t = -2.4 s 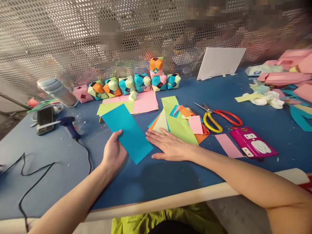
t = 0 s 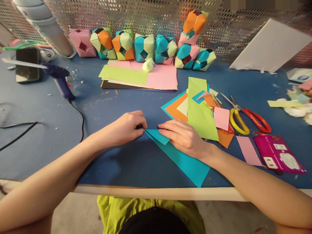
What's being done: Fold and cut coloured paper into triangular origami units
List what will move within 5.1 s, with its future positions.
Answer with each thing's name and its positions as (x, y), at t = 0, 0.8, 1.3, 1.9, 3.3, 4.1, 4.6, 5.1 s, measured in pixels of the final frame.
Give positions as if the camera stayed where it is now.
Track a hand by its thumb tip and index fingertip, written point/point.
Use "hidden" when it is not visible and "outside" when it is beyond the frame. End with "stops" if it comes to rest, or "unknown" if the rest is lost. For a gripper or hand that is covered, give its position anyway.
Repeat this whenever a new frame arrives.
left hand: (142, 129)/(147, 134) (140, 128)/(144, 132) (141, 128)/(146, 132) (141, 128)/(146, 132) (146, 126)/(150, 129) (174, 165)/(168, 152) (171, 161)/(165, 146) (150, 128)/(151, 132)
right hand: (169, 132)/(158, 134) (164, 140)/(159, 140) (164, 142)/(158, 142) (165, 142)/(158, 143) (173, 153)/(170, 154) (162, 150)/(154, 134) (167, 152)/(164, 134) (165, 151)/(163, 134)

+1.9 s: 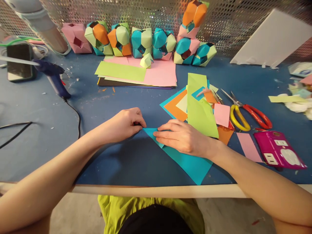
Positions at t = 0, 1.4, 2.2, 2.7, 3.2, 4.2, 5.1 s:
blue rectangular paper sheet: (183, 153) (181, 150) (185, 151) (180, 151) (180, 151) (176, 150) (176, 150)
left hand: (139, 126)/(145, 131) (145, 124)/(149, 127) (173, 164)/(167, 150) (170, 159)/(164, 145) (148, 126)/(149, 130) (163, 153)/(159, 138) (161, 148)/(153, 138)
right hand: (164, 140)/(157, 141) (173, 151)/(169, 152) (161, 149)/(152, 132) (166, 150)/(163, 132) (164, 149)/(161, 132) (162, 155)/(162, 132) (164, 158)/(176, 128)

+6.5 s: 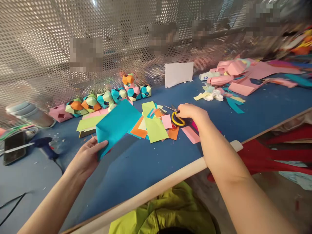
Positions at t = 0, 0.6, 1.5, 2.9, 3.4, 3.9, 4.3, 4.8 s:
blue rectangular paper sheet: (118, 124) (107, 124) (116, 122) hidden hidden hidden (118, 132) (113, 130)
scissors with red and yellow handles: (178, 115) (178, 115) (171, 99) (158, 131) (158, 131) (158, 131) (157, 132) (157, 129)
left hand: (111, 142)/(106, 138) (110, 142)/(109, 136) (117, 138)/(117, 132) unknown
right hand: (178, 117)/(179, 114) (178, 119)/(177, 116) (169, 104)/(173, 97) (161, 99)/(162, 102) (166, 80)/(166, 82) (163, 108)/(162, 110) (166, 134)/(159, 131) (151, 138)/(148, 124)

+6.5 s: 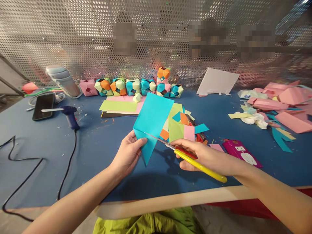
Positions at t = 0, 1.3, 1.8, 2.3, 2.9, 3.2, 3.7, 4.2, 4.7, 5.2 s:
blue rectangular paper sheet: (153, 119) (152, 120) (153, 120) (150, 127) (153, 129) (151, 133) (152, 133) (155, 129) stops
folded blue paper triangle: hidden hidden hidden hidden hidden hidden hidden (150, 153) (137, 142) (123, 129)
scissors with red and yellow handles: (185, 154) (185, 155) (185, 154) (184, 155) (180, 155) (178, 155) (176, 155) (179, 152) (174, 154) (174, 154)
left hand: (150, 137)/(149, 130) (151, 138)/(149, 130) (152, 138)/(150, 130) (151, 139)/(145, 132) (155, 143)/(151, 134) (157, 144)/(153, 136) (157, 146)/(154, 138) (156, 145)/(153, 137) (134, 128)/(134, 127) (117, 116)/(110, 108)
right hand: (175, 166)/(169, 148) (176, 163)/(168, 151) (177, 164)/(170, 153) (177, 167)/(170, 154) (175, 168)/(167, 152) (172, 168)/(164, 152) (168, 167)/(162, 151) (169, 161)/(165, 147) (175, 156)/(166, 141) (173, 157)/(164, 142)

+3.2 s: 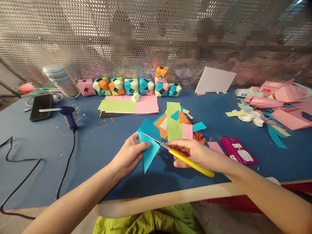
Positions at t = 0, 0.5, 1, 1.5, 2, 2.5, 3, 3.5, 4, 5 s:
blue rectangular paper sheet: (150, 132) (151, 132) (154, 128) (154, 128) (154, 128) (159, 126) (163, 126) (164, 138) (164, 141) (169, 154)
folded blue paper triangle: hidden hidden (149, 151) (136, 141) (122, 128) stops
scissors with red and yellow handles: (176, 153) (175, 152) (177, 150) (172, 152) (172, 152) (186, 148) (193, 145) stops
left hand: (156, 143)/(152, 135) (156, 144)/(153, 136) (154, 144)/(152, 135) (133, 127)/(133, 126) (116, 115)/(108, 107) (150, 132)/(148, 121) (153, 132)/(147, 135) (147, 127)/(148, 131) (151, 134)/(150, 138) (156, 151)/(154, 150)
right hand: (170, 165)/(163, 150) (167, 164)/(161, 150) (168, 159)/(164, 146) (174, 154)/(164, 140) (172, 155)/(163, 141) (185, 148)/(174, 137) (182, 130)/(179, 119) (164, 133)/(167, 129) (170, 124)/(167, 128) (163, 143)/(162, 141)

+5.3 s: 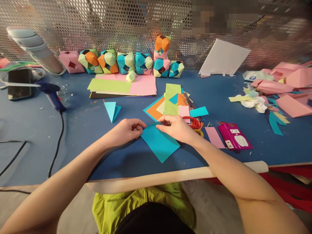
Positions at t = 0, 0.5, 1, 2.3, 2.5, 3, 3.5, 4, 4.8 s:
blue rectangular paper sheet: (160, 142) (156, 145) (156, 144) (164, 153) (164, 153) (164, 153) (164, 153) (160, 153) (162, 144)
left hand: (143, 133)/(146, 130) (139, 127)/(142, 128) (144, 123)/(139, 127) (152, 135)/(151, 142) (154, 139)/(154, 145) (155, 143)/(159, 145) (147, 124)/(140, 126) (144, 136)/(140, 132) (150, 130)/(148, 133)
right hand: (156, 127)/(157, 127) (158, 134)/(154, 138) (154, 136)/(153, 136) (154, 136)/(153, 139) (155, 138)/(156, 143) (165, 126)/(168, 132) (176, 122)/(172, 118) (160, 145)/(160, 141) (156, 132)/(155, 123)

